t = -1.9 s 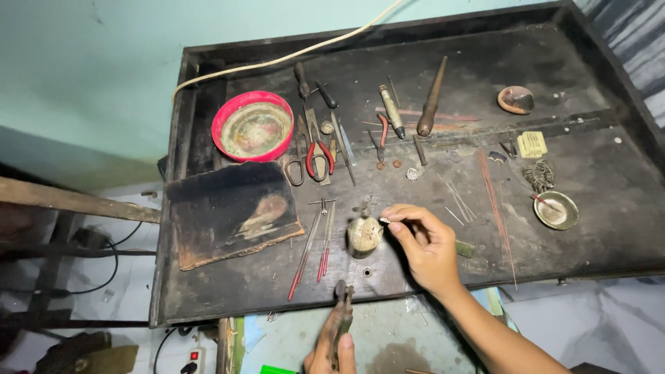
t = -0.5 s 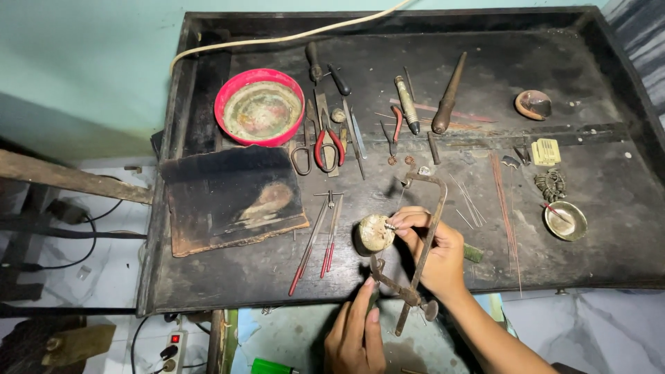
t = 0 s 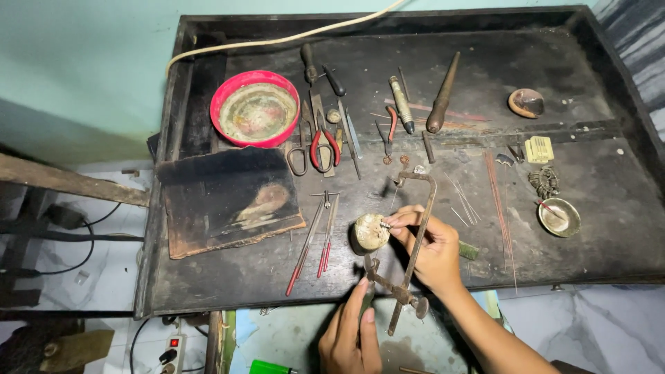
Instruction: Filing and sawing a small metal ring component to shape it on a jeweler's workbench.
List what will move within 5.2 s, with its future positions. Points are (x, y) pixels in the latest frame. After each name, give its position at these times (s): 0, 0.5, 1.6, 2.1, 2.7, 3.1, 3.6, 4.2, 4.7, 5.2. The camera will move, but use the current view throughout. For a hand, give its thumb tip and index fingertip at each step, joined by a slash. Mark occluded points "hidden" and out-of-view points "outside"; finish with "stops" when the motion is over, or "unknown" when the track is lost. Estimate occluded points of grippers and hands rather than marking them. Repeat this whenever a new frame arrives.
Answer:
jeweler's frame saw: (400, 260) (405, 251) (407, 249) (404, 251) (404, 251) (409, 253) (413, 252) (402, 276) (401, 282) (395, 282)
left hand: (365, 311)/(364, 282) (372, 305)/(370, 275) (373, 305)/(370, 275) (374, 308)/(370, 278) (370, 308)/(367, 279) (371, 308)/(369, 279) (373, 304)/(372, 275) (358, 325)/(362, 299) (357, 333)/(362, 306) (355, 330)/(360, 307)

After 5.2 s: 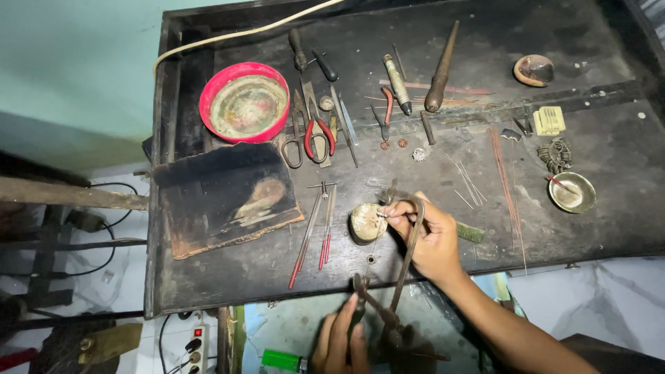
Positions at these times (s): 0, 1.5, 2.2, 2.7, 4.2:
jeweler's frame saw: (393, 272) (343, 261) (342, 256) (339, 255) (333, 268)
small silver ring component: (381, 214) (384, 214) (384, 214) (383, 213) (434, 267)
left hand: (354, 322)/(358, 299) (351, 317)/(361, 295) (350, 315)/(364, 293) (351, 313)/(366, 291) (344, 320)/(343, 297)
right hand: (390, 218)/(391, 217) (393, 215)/(395, 217) (393, 215)/(395, 217) (392, 215)/(394, 216) (449, 270)/(479, 251)

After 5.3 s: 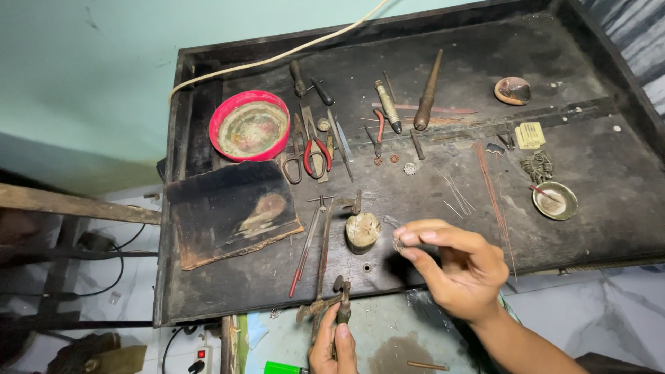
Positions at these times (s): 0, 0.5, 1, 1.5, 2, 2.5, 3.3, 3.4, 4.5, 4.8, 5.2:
jeweler's frame saw: (330, 274) (383, 266) (385, 252) (384, 254) (383, 252) (382, 251) (384, 254) (384, 255) (388, 246) (387, 241) (387, 237)
small silver ring component: (398, 241) (372, 218) stops
left hand: (343, 325)/(342, 303) (351, 316)/(350, 291) (358, 305)/(351, 277) (356, 306)/(349, 278) (356, 304)/(350, 276) (350, 304)/(352, 276) (356, 302)/(354, 274) (358, 302)/(355, 274) (359, 301)/(357, 274) (359, 295)/(355, 269) (357, 294)/(356, 266)
right hand: (407, 254)/(426, 239) (378, 221)/(381, 210) (377, 221)/(386, 215) (373, 226)/(375, 222) (374, 226)/(376, 225) (376, 224)/(378, 225) stops

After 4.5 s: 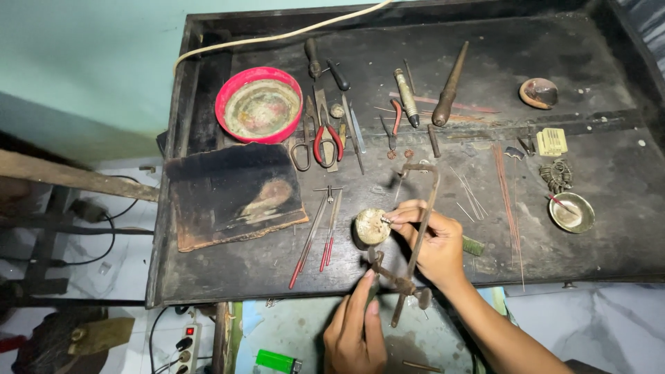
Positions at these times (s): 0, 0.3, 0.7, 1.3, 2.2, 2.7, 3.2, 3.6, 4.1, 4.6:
jeweler's frame saw: (405, 247) (405, 242) (405, 238) (403, 233) (396, 250) (397, 254) (406, 248) (408, 245) (404, 264) (400, 275)
left hand: (370, 303)/(369, 274) (370, 297)/(369, 269) (369, 295)/(369, 265) (368, 290)/(369, 258) (362, 305)/(364, 277) (362, 306)/(363, 279) (366, 302)/(366, 274) (367, 299)/(368, 270) (360, 315)/(363, 287) (359, 327)/(360, 327)

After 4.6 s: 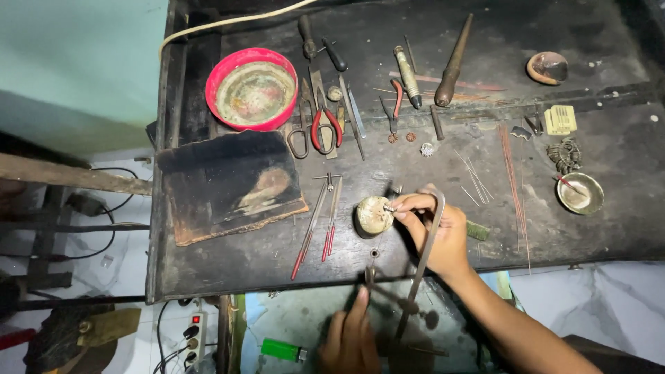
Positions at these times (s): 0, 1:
left hand: (365, 320)/(366, 318) (367, 307)/(369, 288)

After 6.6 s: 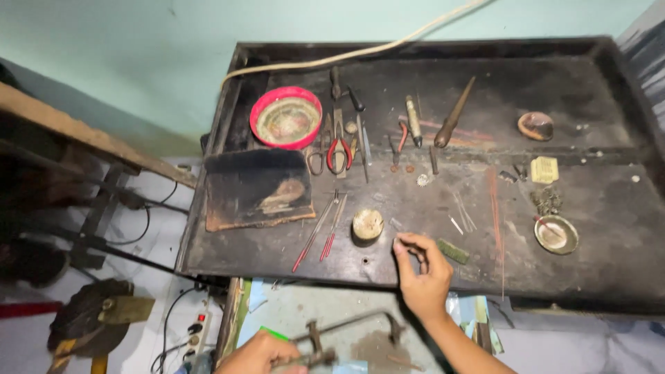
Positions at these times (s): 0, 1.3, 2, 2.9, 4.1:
jeweler's frame saw: (338, 332) hidden hidden (340, 317) (340, 317)
small silver ring component: (397, 240) (384, 272) (375, 274) (402, 255) (400, 261)
left hand: (309, 364)/outside (376, 274)/(372, 264) (371, 279)/(368, 272) (326, 250)/(335, 243) (313, 243)/(322, 237)
right hand: (398, 246)/(403, 240) (400, 273)/(416, 257) (392, 278)/(406, 263) (399, 262)/(399, 250) (467, 220)/(478, 203)

